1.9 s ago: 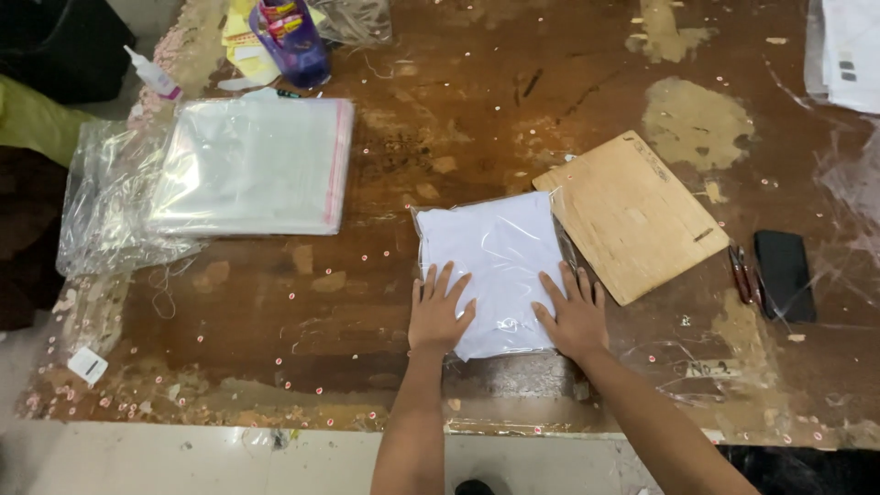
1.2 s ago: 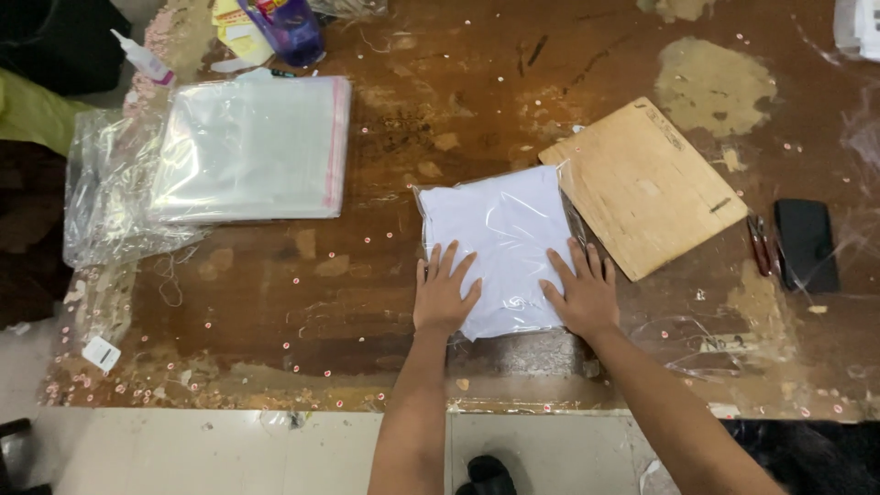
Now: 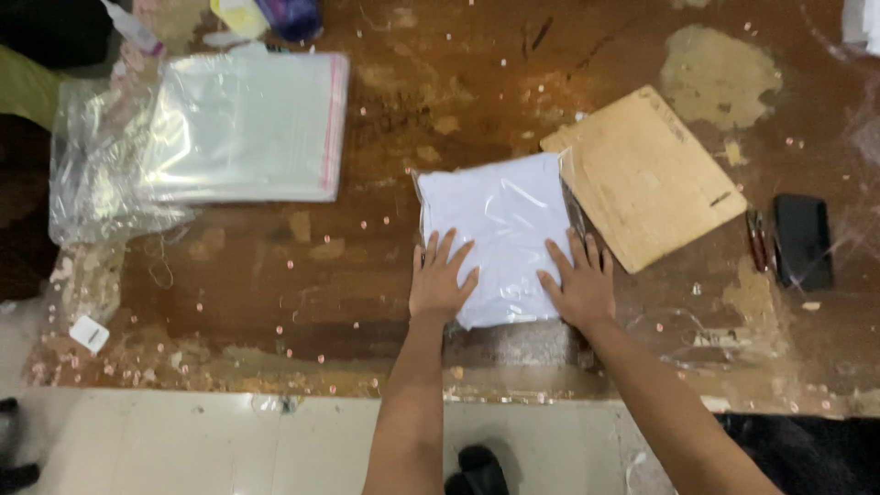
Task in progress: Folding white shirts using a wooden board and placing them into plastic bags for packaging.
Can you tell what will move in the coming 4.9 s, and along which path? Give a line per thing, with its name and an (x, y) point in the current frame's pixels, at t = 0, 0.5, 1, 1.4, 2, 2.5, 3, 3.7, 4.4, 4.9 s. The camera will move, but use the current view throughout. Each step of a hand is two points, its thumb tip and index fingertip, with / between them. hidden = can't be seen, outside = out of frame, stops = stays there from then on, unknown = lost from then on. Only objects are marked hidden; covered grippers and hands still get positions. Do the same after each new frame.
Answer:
left hand: (476, 268)/(472, 242) (477, 269)/(473, 243) (476, 266)/(473, 240) (476, 263)/(471, 238) (476, 261)/(471, 236) (476, 258)/(471, 229) stops
right hand: (540, 271)/(549, 244) (541, 271)/(551, 244) (540, 270)/(548, 242) (538, 269)/(547, 241) (538, 268)/(547, 239) (539, 266)/(547, 236) (539, 272)/(547, 231) (537, 243)/(552, 208) (539, 260)/(550, 221) (540, 256)/(551, 215)

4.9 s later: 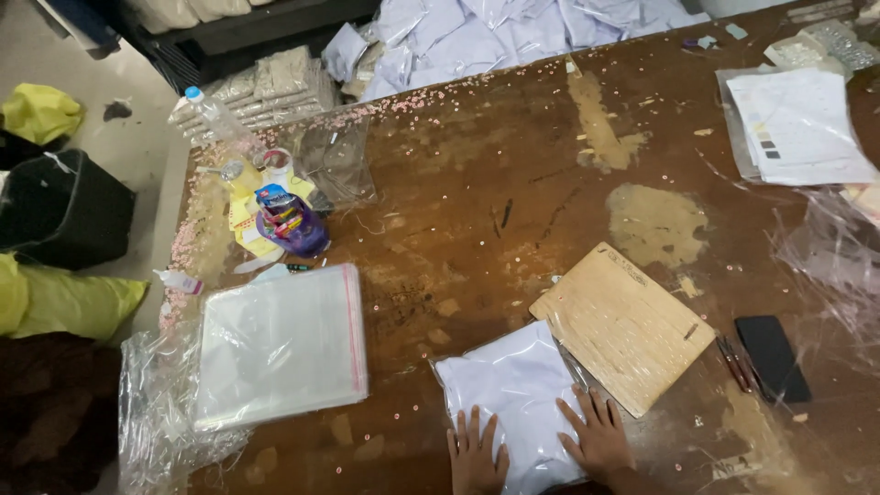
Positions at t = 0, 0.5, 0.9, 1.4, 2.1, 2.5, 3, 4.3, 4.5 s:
folded white shirt in clear plastic bag: (516, 410) (516, 410) (528, 477) (451, 137) hidden hidden hidden hidden hidden
left hand: (504, 447)/(494, 416) (500, 474)/(490, 442) outside outside outside/(491, 481) outside/(492, 482) outside outside outside
right hand: (560, 435)/(559, 399) (563, 448)/(560, 414) (552, 447)/(563, 428) (587, 189)/(588, 197) outside/(531, 493) outside outside outside outside

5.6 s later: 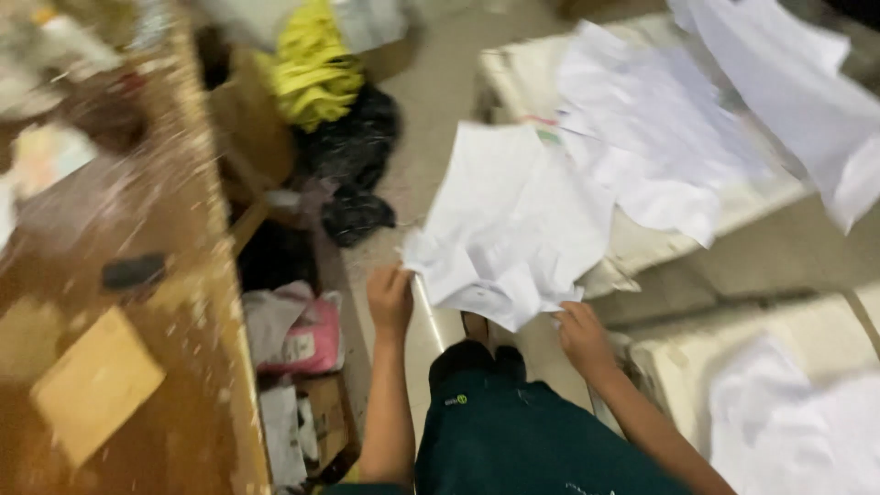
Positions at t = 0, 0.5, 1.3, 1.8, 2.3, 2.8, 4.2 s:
wooden folding board: (96, 385) (96, 385) (96, 385) (96, 385) (96, 385) (76, 390) (151, 488)
white short-sleeved shirt: (506, 227) (374, 341) outside (146, 464) (126, 452) (153, 449) (132, 462)
left hand: (408, 265)/(410, 271) (309, 402)/(311, 393) outside outside outside outside outside
right hand: (559, 316)/(555, 313) (406, 262)/(409, 260) outside (154, 438)/(142, 421) (81, 345)/(70, 334) (68, 365)/(84, 337) outside

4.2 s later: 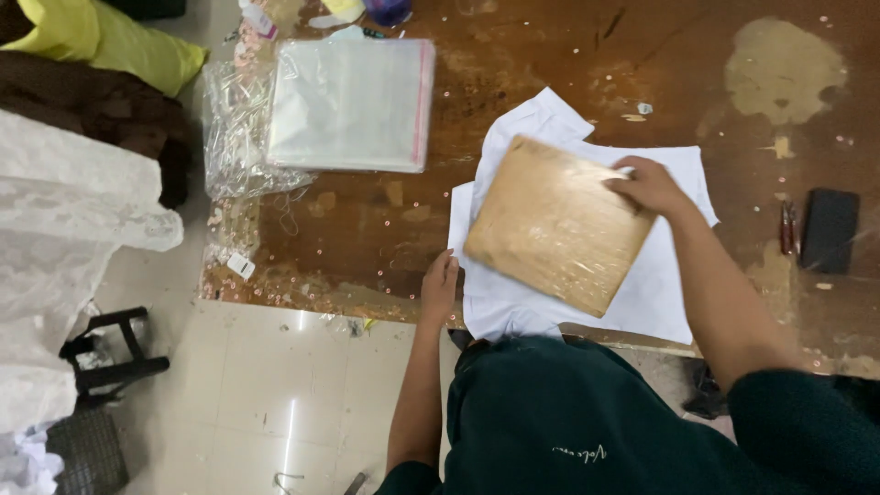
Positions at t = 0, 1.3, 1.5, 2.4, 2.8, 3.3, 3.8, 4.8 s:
wooden folding board: (561, 226) (496, 209) stops
white short-sleeved shirt: (605, 241) (593, 231) (590, 229) (615, 212) (609, 216) (593, 213) (595, 215) (589, 233)
left hand: (454, 258)/(452, 250) (444, 304)/(446, 317) (485, 339)/(482, 336) (517, 244)/(522, 232) (531, 280)/(537, 259) (514, 169)/(510, 150) (539, 102)/(516, 94) (526, 235)/(535, 225)
right hand: (607, 189)/(609, 172) (679, 329)/(693, 325) (677, 324)/(691, 335) (668, 292)/(681, 284) (667, 298)/(684, 282) (683, 181)/(698, 173) (659, 151)/(659, 140) (632, 226)/(649, 206)

